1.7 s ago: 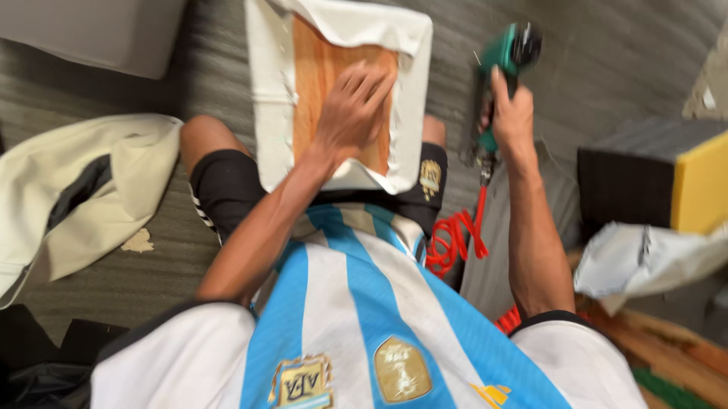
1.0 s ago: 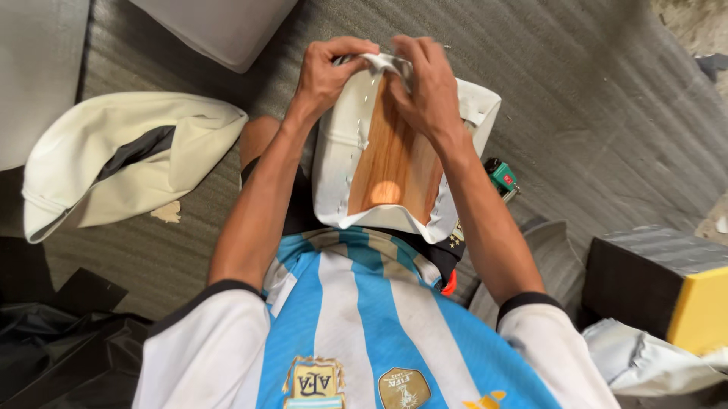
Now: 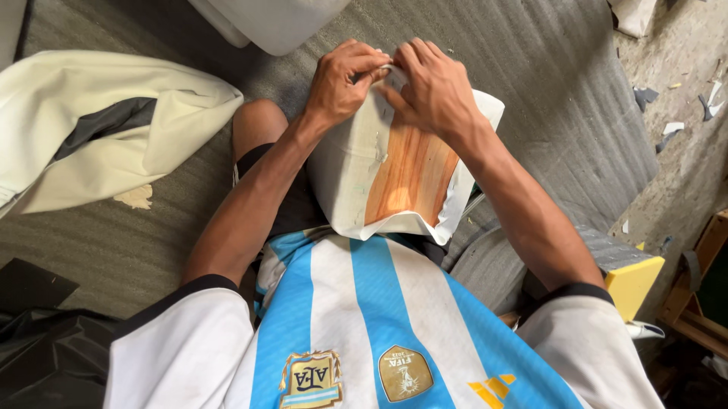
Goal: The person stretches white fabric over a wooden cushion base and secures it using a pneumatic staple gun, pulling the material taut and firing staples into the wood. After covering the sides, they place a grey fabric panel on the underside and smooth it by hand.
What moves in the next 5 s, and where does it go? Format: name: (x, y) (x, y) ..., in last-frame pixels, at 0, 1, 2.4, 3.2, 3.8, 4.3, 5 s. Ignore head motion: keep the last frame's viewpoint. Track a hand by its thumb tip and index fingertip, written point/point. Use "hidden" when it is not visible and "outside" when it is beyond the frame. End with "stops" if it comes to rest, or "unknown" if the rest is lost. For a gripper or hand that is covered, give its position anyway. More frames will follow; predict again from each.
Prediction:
wooden cushion base covered in white fabric: (404, 153) (419, 132) (424, 154) (428, 152) (441, 152) (411, 151) (417, 152)
green pneumatic staple gun: (487, 190) (487, 190) (487, 190) (486, 170) (563, 193) (418, 133) (480, 148)
left hand: (381, 72)/(387, 66) (370, 91)/(378, 59) (414, 55)/(409, 62) (392, 99)/(377, 48) (397, 117)/(384, 57) (381, 117)/(368, 59) (392, 114)/(396, 63)
right hand: (392, 92)/(399, 62) (311, 171)/(314, 161) (380, 83)/(390, 81) (464, 167)/(494, 184) (580, 200)/(559, 201) (419, 138)/(411, 154) (481, 151)/(468, 161)

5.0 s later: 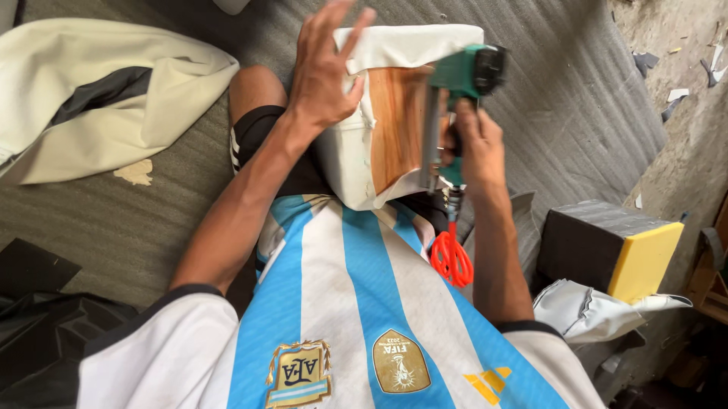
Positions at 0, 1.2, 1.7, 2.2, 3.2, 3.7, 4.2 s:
wooden cushion base covered in white fabric: (392, 116) (396, 112) (392, 110) (392, 103) (394, 114) (386, 111) (412, 104)
green pneumatic staple gun: (457, 102) (477, 118) (447, 77) (408, 62) (523, 79) (485, 69) (538, 117)
left hand: (365, 76)/(363, 14) (376, 71)/(383, 57) (389, 97)/(382, 61) (375, 100)/(371, 86) (422, 62)/(431, 55) (417, 106)/(416, 88) (387, 138)/(392, 122)
right hand: (458, 104)/(446, 119) (457, 120)/(447, 134) (437, 71)/(425, 95) (407, 55)/(405, 86) (510, 71)/(488, 93) (477, 60)/(465, 89) (527, 117)/(509, 127)

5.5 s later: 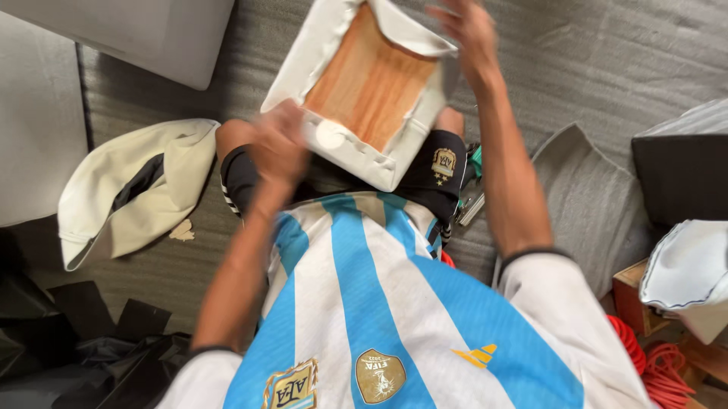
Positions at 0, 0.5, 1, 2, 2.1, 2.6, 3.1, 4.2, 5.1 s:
wooden cushion base covered in white fabric: (364, 85) (333, 106) (329, 107) (324, 119) (326, 124) (325, 118) (328, 130) (320, 109) (322, 112)
green pneumatic staple gun: (473, 176) (473, 176) (473, 176) (473, 176) (473, 176) (473, 176) (473, 176) (470, 69) (397, 64)
left hand: (303, 114)/(291, 120) (262, 130)/(276, 124) (344, 46)/(335, 10) (383, 100)/(386, 67) (378, 100)/(387, 71) (373, 91)/(369, 59) (382, 94)/(393, 36) (385, 95)/(381, 49) (380, 88)/(378, 66)

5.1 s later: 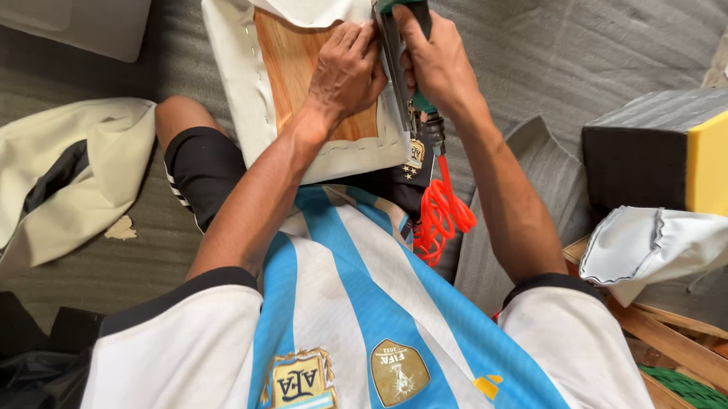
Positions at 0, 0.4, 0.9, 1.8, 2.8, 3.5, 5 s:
wooden cushion base covered in white fabric: (309, 82) (319, 83) (325, 70) (321, 81) (313, 91) (302, 95) (309, 93)
green pneumatic staple gun: (404, 40) outside outside (462, 74) stops
left hand: (375, 61)/(374, 36) (341, 16)/(344, 6) (333, 18)/(340, 4) (246, 18)/outside (256, 25)/(255, 2) (235, 23)/(236, 3) (240, 34)/(241, 20)
right hand: (403, 8)/(406, 41) (448, 5)/outside (411, 19)/outside (266, 2)/outside (276, 10)/(261, 1) (251, 26)/(252, 15) (265, 44)/(265, 25)

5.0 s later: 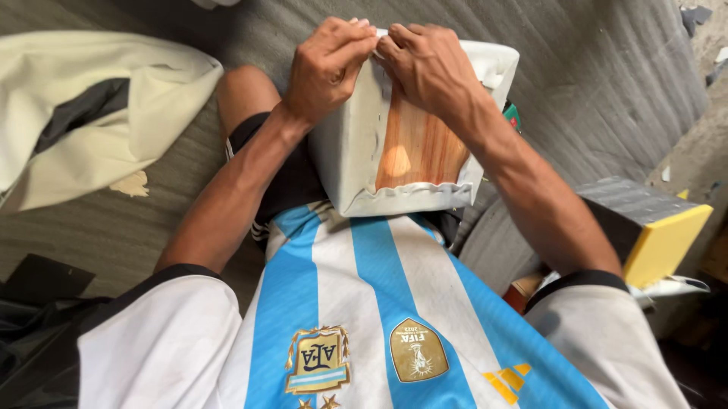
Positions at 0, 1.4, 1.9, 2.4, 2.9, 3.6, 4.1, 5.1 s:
wooden cushion base covered in white fabric: (409, 127) (429, 123) (413, 119) (419, 122) (408, 103) (396, 116) (404, 117) (408, 105)
green pneumatic staple gun: (511, 118) (511, 118) (502, 128) (479, 117) (394, 83) (545, 137) (467, 100) (422, 87)
left hand: (366, 48)/(376, 38) (385, 77)/(367, 18) (369, 80)/(339, 7) (380, 80)/(344, 10) (368, 65)/outside (378, 43)/(390, 30) (375, 59)/(389, 52) (383, 101)/(381, 83)
right hand: (382, 64)/(391, 48) (531, 99)/(551, 97) (488, 122)/(521, 125) (494, 132)/(477, 147) (396, 92)/(392, 109) (558, 137)/(529, 153) (472, 95)/(455, 117) (432, 71)/(421, 96)

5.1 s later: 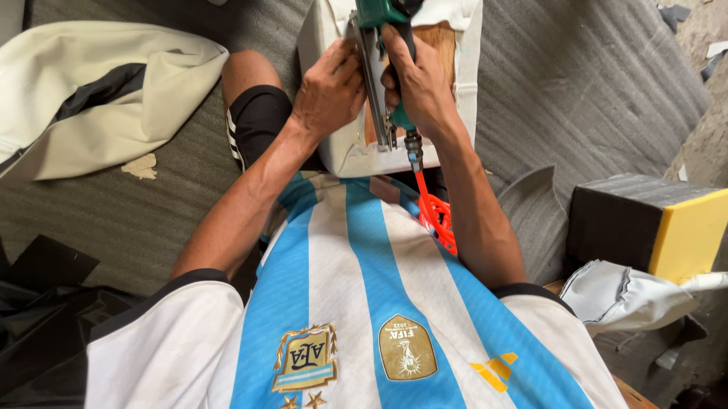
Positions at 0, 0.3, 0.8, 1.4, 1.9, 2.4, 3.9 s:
wooden cushion base covered in white fabric: (387, 85) (381, 83) (384, 92) (371, 82) (385, 80) (397, 87) (502, 19)
green pneumatic staple gun: (387, 48) (461, 52) (509, 70) (467, 55) (451, 48) (488, 198) (465, 216)
left hand: (362, 83)/(359, 65) (363, 76)/(375, 47) (419, 41)/(428, 26) (415, 58)/(420, 38) (394, 130)/(399, 121) (351, 9)/outside outside
right hand: (393, 31)/(390, 64) (473, 44)/(453, 75) (530, 66)/(501, 87) (477, 24)/(464, 57) (465, 30)/(450, 59) (479, 190)/(475, 200) (528, 132)/(491, 115)

